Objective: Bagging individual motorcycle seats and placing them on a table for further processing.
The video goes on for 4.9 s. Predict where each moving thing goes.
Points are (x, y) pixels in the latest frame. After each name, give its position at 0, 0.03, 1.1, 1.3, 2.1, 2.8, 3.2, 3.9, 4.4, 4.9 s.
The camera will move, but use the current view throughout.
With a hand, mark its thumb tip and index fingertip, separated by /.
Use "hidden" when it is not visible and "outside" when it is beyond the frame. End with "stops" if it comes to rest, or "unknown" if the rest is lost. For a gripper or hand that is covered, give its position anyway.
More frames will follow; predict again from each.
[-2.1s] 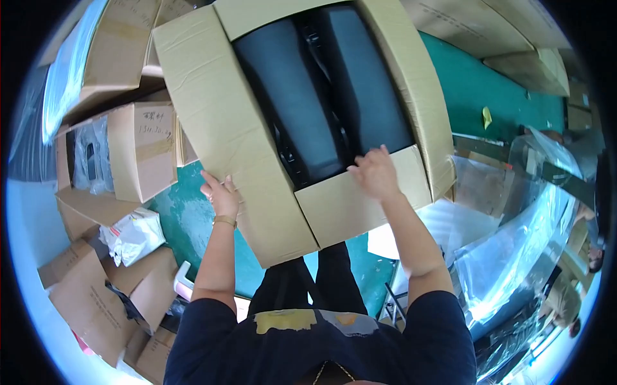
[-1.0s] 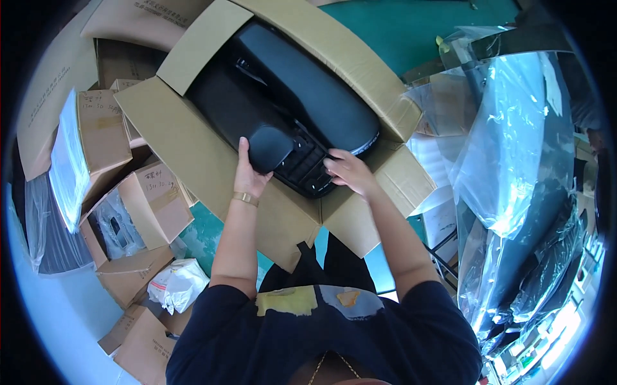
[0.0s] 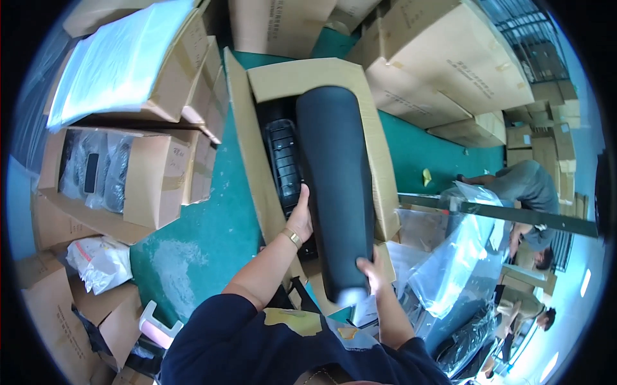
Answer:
black motorcycle seat: (335, 193) (342, 201) (419, 355) (406, 360) (417, 348) (433, 331) (440, 327) stops
clear plastic bag: hidden hidden (461, 252) (461, 252) (461, 252) (460, 257) (469, 263) (457, 269) (491, 261) (459, 251)
left hand: (302, 185)/(327, 193) (308, 185)/(333, 196) (409, 367)/(408, 350) (410, 365)/(399, 347) (417, 299)/(417, 291) (485, 248)/(483, 251) (463, 310)/(469, 306) (445, 285)/(442, 280) (503, 258)/(498, 263) (461, 284)/(458, 278)
right hand: (357, 262)/(360, 244) (359, 275)/(364, 256) (370, 377)/(374, 381) (368, 379)/(374, 383) (404, 376)/(399, 368) (427, 357)/(423, 351) (462, 329)/(476, 318) (493, 294)/(492, 293) (502, 292)/(506, 295) (465, 293)/(462, 293)

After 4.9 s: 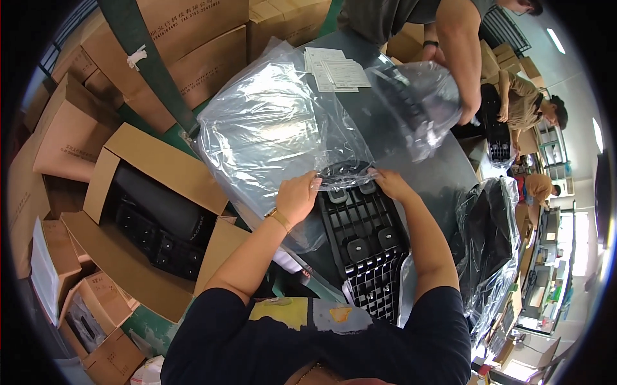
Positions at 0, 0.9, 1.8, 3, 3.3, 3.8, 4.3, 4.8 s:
black motorcycle seat: (364, 245) (396, 248) (420, 209) (420, 209) (420, 209) (420, 209) (420, 209) hidden
black motorcycle seat: (164, 202) (164, 202) (164, 202) (170, 219) (184, 234) (260, 225) (321, 273) (392, 245)
clear plastic bag: (313, 140) (414, 211) (426, 192) (426, 192) (426, 192) (426, 192) (426, 192) hidden
left hand: (318, 181)/(314, 175) (384, 270)/(401, 258) (266, 255)/(269, 249) (167, 256)/(184, 243) (153, 259)/(171, 238) (189, 301)/(156, 280) (324, 344)/(331, 349) (308, 238)/(302, 228)
right hand: (370, 172)/(375, 174) (403, 277)/(395, 279) (392, 255)/(387, 254) (189, 235)/(193, 225) (247, 283)/(248, 254) (337, 271)/(323, 256) (362, 286)/(339, 286) (412, 291)/(400, 287)

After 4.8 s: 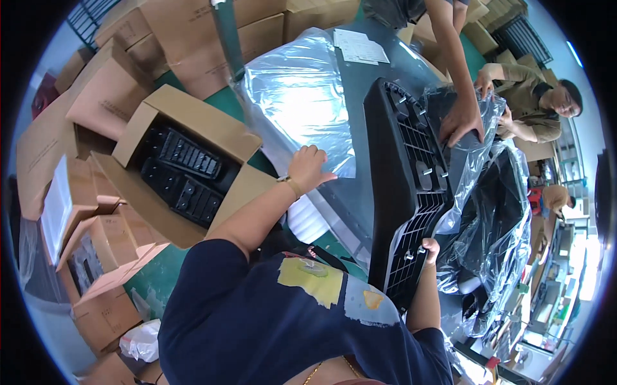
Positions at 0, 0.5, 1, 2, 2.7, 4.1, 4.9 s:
black motorcycle seat: (407, 193) (386, 193) (375, 192) (375, 187) (375, 187) (374, 175) (448, 29)
clear plastic bag: (304, 101) (298, 101) (287, 75) (295, 89) (309, 49) (383, 170) (436, 65)
left hand: (329, 173)/(325, 162) (304, 111)/(309, 121) (251, 62)/(257, 61) (289, 99)/(288, 98) (268, 74)/(275, 78) (333, 257)/(346, 260) (433, 95)/(426, 47)
right hand: (425, 242)/(413, 237) (410, 236)/(398, 222) (402, 208)/(399, 195) (337, 119)/(345, 115) (371, 46)/(375, 46) (367, 254)/(371, 247) (464, 242)/(477, 215)

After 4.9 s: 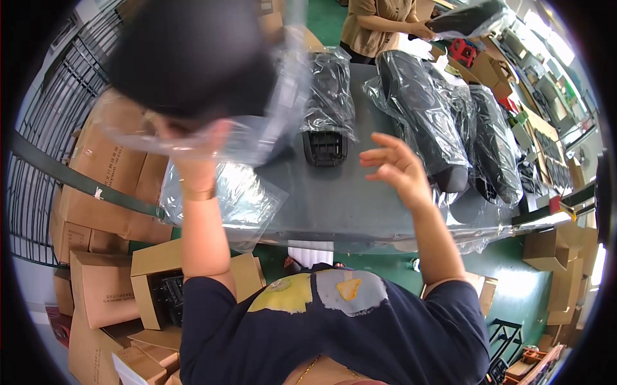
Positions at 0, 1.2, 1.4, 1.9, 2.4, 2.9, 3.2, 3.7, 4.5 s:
black motorcycle seat: (198, 63) (336, 131) (331, 127) (325, 128) stops
black motorcycle seat: (203, 314) (203, 314) (203, 314) (208, 314) (212, 314) (183, 308) (168, 304) (193, 324) (206, 323)
clear plastic bag: (222, 91) (333, 131) (327, 125) (322, 123) stops
left hand: (219, 128)/(181, 112) (229, 273)/(232, 274) (238, 305)/(242, 305) (236, 320)/(239, 326) (240, 315)/(240, 321) (218, 309)/(218, 299) (197, 326)/(196, 306) (159, 321)/(152, 312) (149, 311)/(147, 299)
right hand: (377, 175)/(374, 138) (384, 155)/(371, 155) (391, 144)/(380, 145) (339, 228)/(333, 238) (298, 277)/(300, 279) (214, 297)/(212, 267) (235, 276)/(224, 257) (261, 261)/(246, 259) (314, 251)/(305, 231)

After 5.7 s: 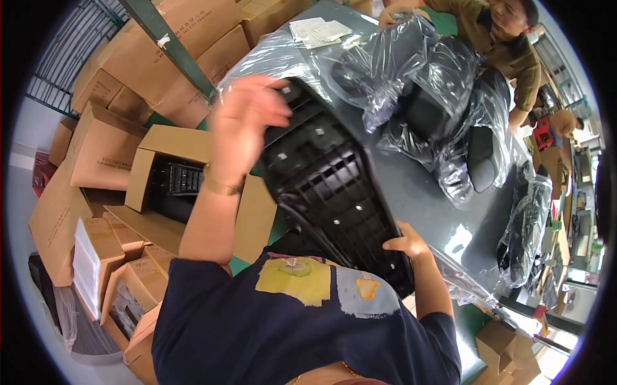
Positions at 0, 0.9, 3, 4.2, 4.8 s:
black motorcycle seat: (333, 188) (363, 198) (290, 132) (330, 132) (333, 140)
clear plastic bag: (270, 65) (265, 95) (257, 76) (323, 134) (323, 118)
left hand: (268, 108)/(277, 102) (239, 98)/(244, 104) (212, 122)/(215, 125) (300, 198)/(309, 187) (353, 229)/(345, 230)
right hand: (387, 248)/(375, 226) (418, 279)/(408, 264) (272, 54)/(277, 51) (358, 206)/(358, 199) (334, 236)/(333, 222)

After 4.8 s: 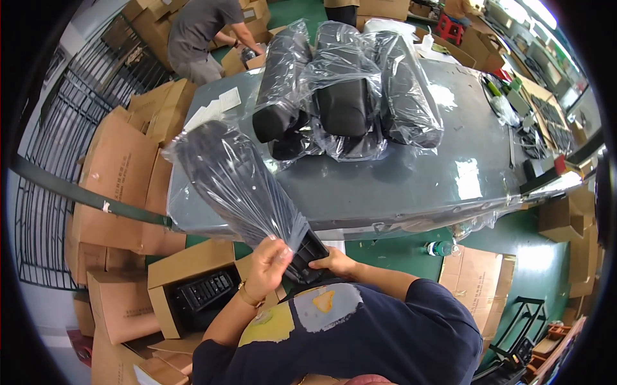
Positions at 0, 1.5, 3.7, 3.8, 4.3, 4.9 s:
black motorcycle seat: (251, 197) (357, 103) hidden hidden hidden hidden
black motorcycle seat: (205, 290) (205, 290) (251, 258) (272, 244) (288, 217) (314, 179)
clear plastic bag: (241, 185) (353, 100) hidden hidden hidden hidden
left hand: (291, 253)/(287, 257) (273, 304)/(277, 304) (197, 301)/(210, 280) (213, 276)/(223, 267) (233, 237)/(248, 231) (264, 210)/(257, 212)
right hand: (311, 265)/(307, 254) (409, 179)/(409, 183) (377, 244)/(368, 225) (394, 246)/(384, 223) (391, 224)/(375, 202) (365, 204)/(365, 204)

